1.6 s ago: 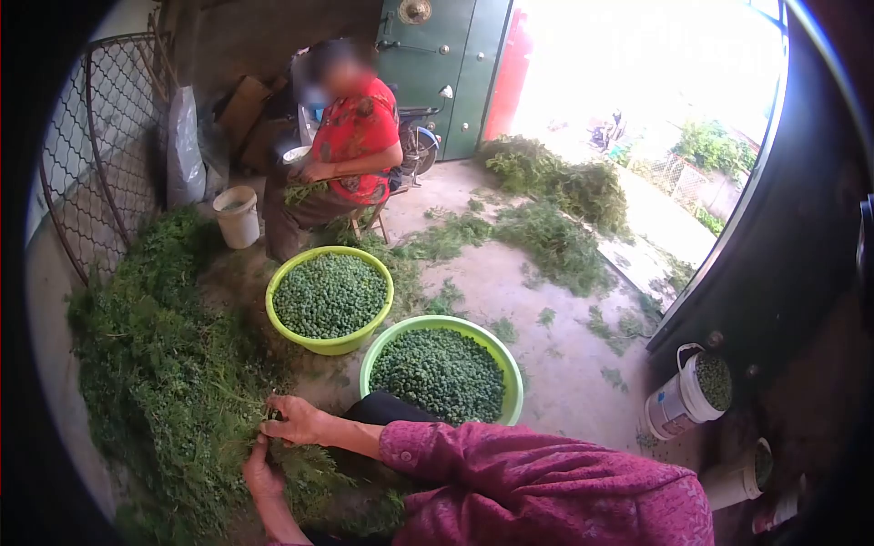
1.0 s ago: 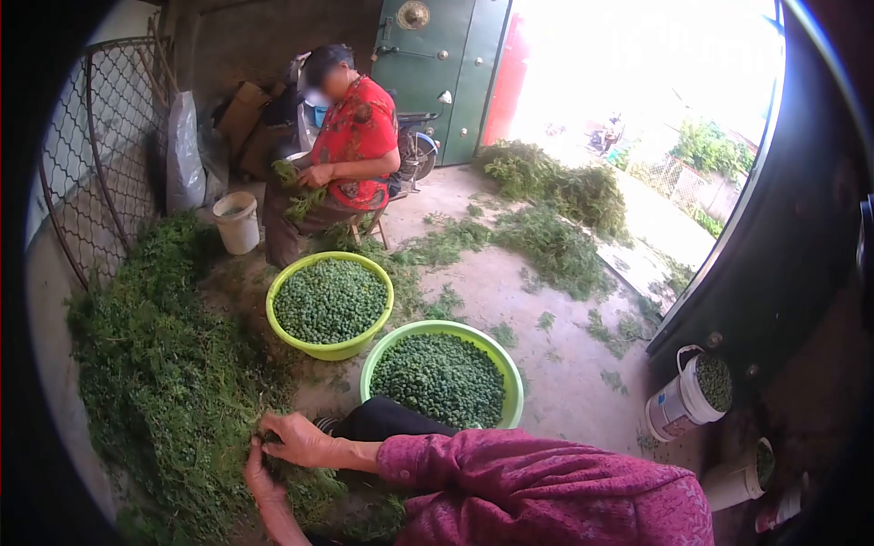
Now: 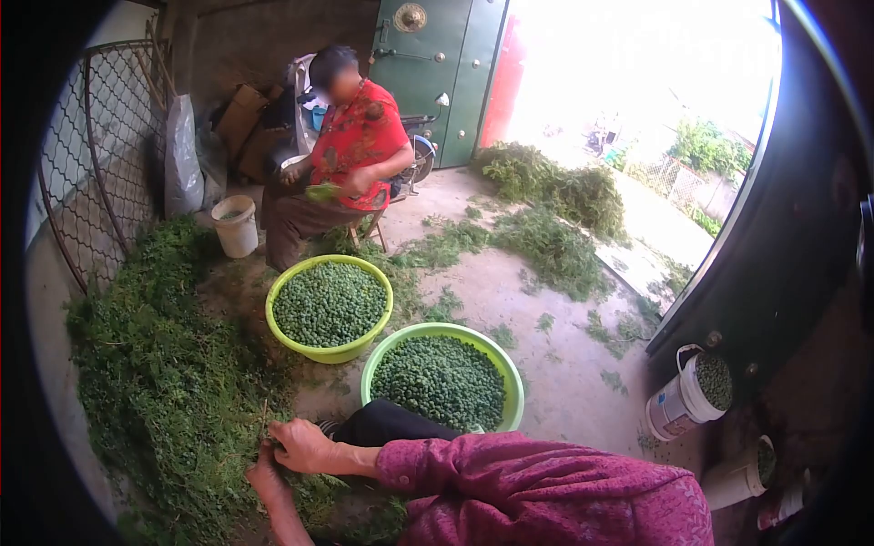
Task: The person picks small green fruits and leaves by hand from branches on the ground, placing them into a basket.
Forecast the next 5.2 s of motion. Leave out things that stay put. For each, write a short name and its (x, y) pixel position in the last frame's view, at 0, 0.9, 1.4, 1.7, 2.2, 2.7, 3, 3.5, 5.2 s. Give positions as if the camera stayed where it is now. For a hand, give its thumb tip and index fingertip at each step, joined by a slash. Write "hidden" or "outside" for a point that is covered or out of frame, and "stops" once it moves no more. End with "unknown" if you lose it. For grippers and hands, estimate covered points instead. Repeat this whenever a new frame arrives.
large cypress branch with fan-shaped foliage: (309, 487) (305, 487) (301, 488) (300, 483) (269, 455) (266, 449) (265, 451) (217, 462) (211, 440)
left hand: (265, 440)/(269, 440) (254, 443)/(259, 438) (247, 448)/(259, 451) (263, 446)/(263, 449) (237, 445)/(246, 453) (232, 444)/(247, 452) (229, 444)/(246, 453) (228, 448)/(259, 469) (195, 455)/(199, 457)
right hand: (281, 449)/(281, 437) (271, 453)/(271, 442) (262, 446)/(267, 450) (286, 435)/(287, 438) (377, 370)/(376, 366) (402, 388)/(403, 381) (390, 394)/(388, 385) (282, 438)/(275, 427) (232, 435)/(227, 427)

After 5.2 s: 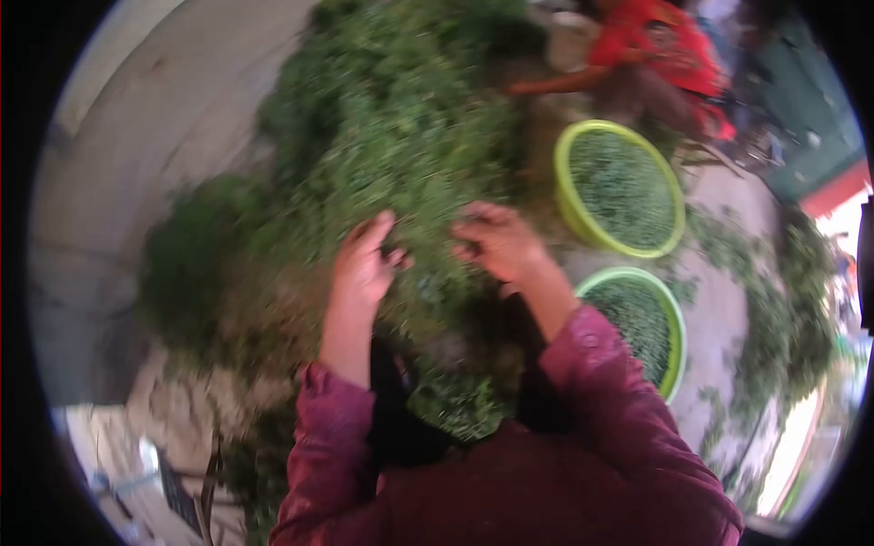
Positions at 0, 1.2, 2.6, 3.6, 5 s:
large cypress branch with fan-shaped foliage: (423, 218) (362, 211) (357, 206) (349, 212) (296, 218)
left hand: (383, 217)/(385, 220) (313, 212)/(323, 211) (292, 213)/(317, 221) (282, 220)/(301, 231) (260, 227)/(267, 229)
right hand: (455, 234)/(455, 218) (391, 247)/(394, 235) (412, 211)/(412, 216) (425, 231)/(427, 224) (396, 268)/(403, 270)

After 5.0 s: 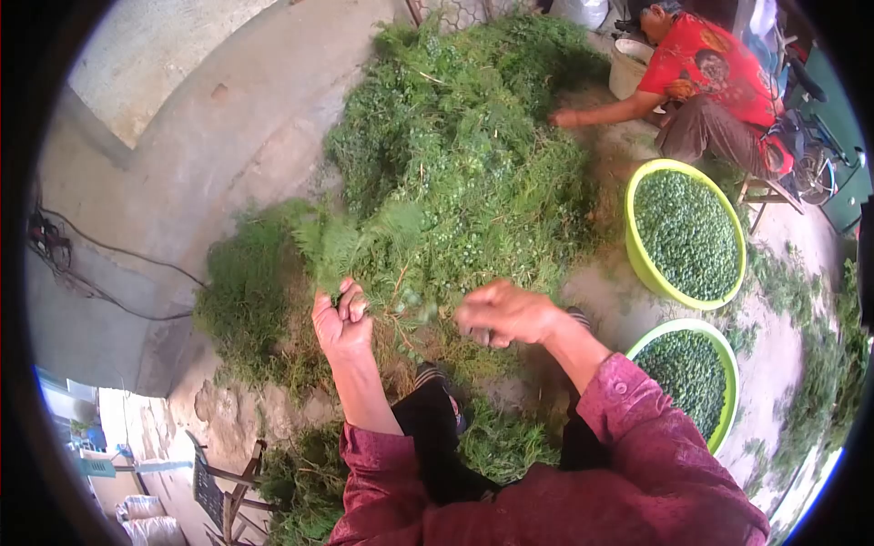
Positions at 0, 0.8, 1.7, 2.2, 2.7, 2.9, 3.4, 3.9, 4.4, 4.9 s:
large cypress branch with fan-shaped foliage: (362, 266) (382, 261) (369, 268) (372, 272) (349, 267) (354, 262) (344, 267) (344, 267) (355, 263) (360, 262)
handful of small green fruits: hidden hidden (487, 296) (483, 327) (480, 361) (457, 358) (423, 362) (460, 360) (432, 332) (546, 343)
left hand: (326, 273)/(333, 275) (335, 270)/(350, 271) (323, 272)/(336, 270) (323, 267)/(340, 269) (313, 276)/(331, 278) (321, 277)/(333, 276) (311, 284)/(323, 282) (312, 281)/(325, 283) (331, 271)/(336, 274) (327, 278)/(340, 277)
right hand: (457, 328)/(465, 327) (444, 309)/(445, 305) (468, 273)/(467, 280) (433, 320)/(436, 322) (465, 353)/(458, 368) (433, 345)/(425, 339) (402, 347)/(399, 353) (440, 345)/(433, 352) (412, 305)/(398, 298) (409, 329)/(401, 313)

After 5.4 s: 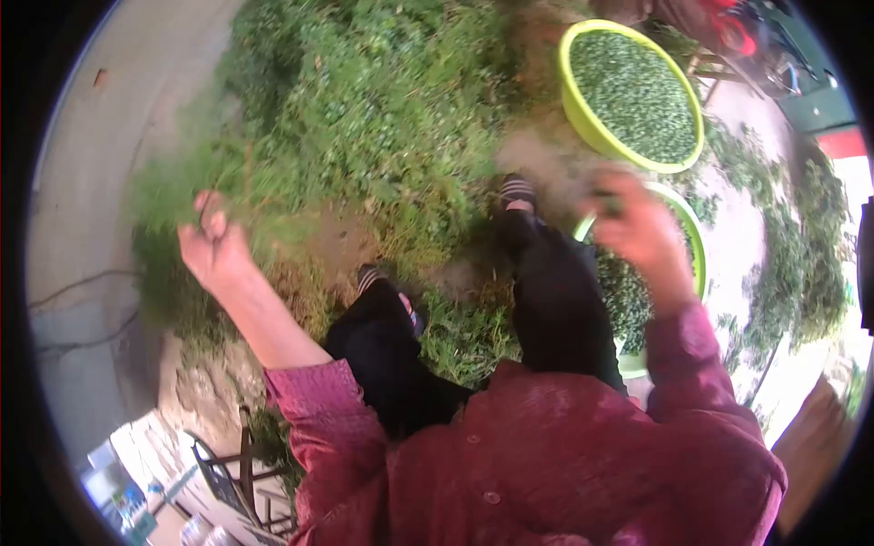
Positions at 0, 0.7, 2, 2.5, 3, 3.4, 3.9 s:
small green cypress sprig: hidden hidden (433, 185) (445, 202) (427, 197) (428, 195) (393, 194)
left hand: (182, 215)/(195, 205) (373, 238)/(370, 240) (421, 182)/(420, 190) (434, 198)/(428, 202) (429, 214)/(426, 219) (432, 212)/(432, 217) (396, 206)/(406, 207)
right hand: (595, 216)/(587, 194) (512, 166)/(516, 162) (449, 192)/(443, 177) (455, 192)/(449, 193) (434, 172)/(436, 186) (434, 170)/(439, 178) (472, 152)/(470, 156)

